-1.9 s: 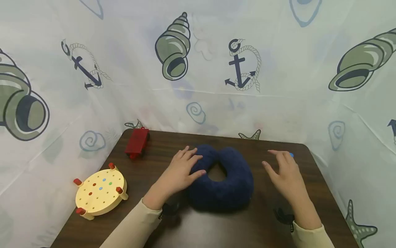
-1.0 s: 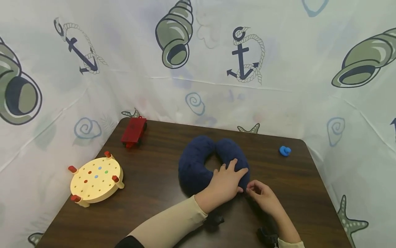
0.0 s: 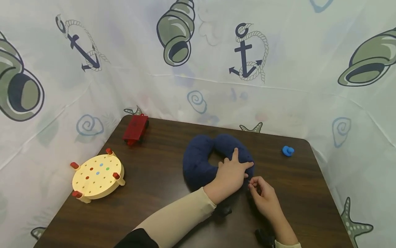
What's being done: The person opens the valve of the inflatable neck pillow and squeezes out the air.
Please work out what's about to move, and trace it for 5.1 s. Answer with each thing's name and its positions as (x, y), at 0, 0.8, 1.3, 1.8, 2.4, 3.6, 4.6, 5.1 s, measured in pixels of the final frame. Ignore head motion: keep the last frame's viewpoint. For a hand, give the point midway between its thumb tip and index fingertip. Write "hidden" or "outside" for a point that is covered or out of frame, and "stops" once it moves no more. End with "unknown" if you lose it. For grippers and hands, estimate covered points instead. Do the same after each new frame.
navy blue inflatable neck pillow: (218, 168) (223, 165) (225, 162) (225, 160) (226, 163) (220, 156) (215, 158) (216, 157)
left hand: (246, 168) (244, 169) (239, 166) (236, 163) (219, 161) (211, 158) (213, 170) (210, 164)
right hand: (244, 184) (243, 182) (234, 184) (219, 188) (213, 187) (231, 169) (218, 172) (220, 168)

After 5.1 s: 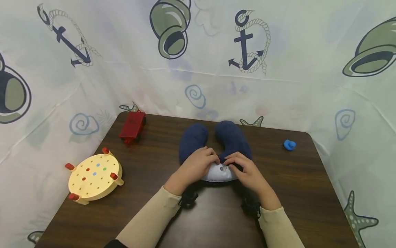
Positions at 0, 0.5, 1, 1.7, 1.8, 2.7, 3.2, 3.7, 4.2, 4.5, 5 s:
left hand: (211, 162) (214, 170) (213, 171) (213, 170) (213, 170) (213, 168) (213, 169) (204, 147) (200, 146) stops
right hand: (221, 166) (219, 169) (215, 170) (214, 168) (215, 168) (215, 168) (214, 169) (214, 172) stops

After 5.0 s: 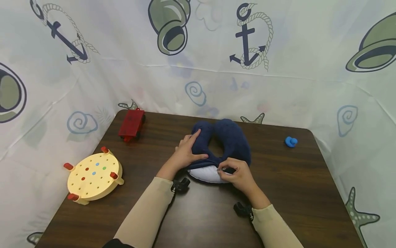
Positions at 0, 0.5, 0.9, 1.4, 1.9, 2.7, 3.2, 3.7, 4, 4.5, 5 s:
left hand: (199, 142) (199, 143) (199, 144) (200, 145) (200, 146) (199, 150) (201, 151) stops

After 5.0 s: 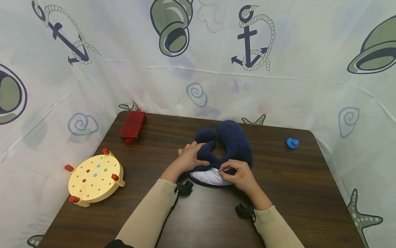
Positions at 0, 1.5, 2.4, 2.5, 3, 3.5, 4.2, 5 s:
left hand: (204, 153) (203, 153) (205, 155) (205, 155) (205, 156) (205, 160) (206, 168) (208, 164)

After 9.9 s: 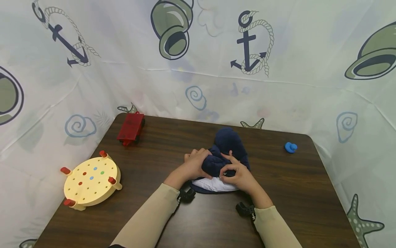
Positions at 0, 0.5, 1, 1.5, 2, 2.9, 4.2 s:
navy blue inflatable neck pillow: (223, 162) (222, 162) (221, 163) (222, 165) (221, 168) (220, 171) (223, 166)
left hand: (208, 167) (208, 168) (209, 163) (215, 159) (214, 159) (210, 171) (206, 165)

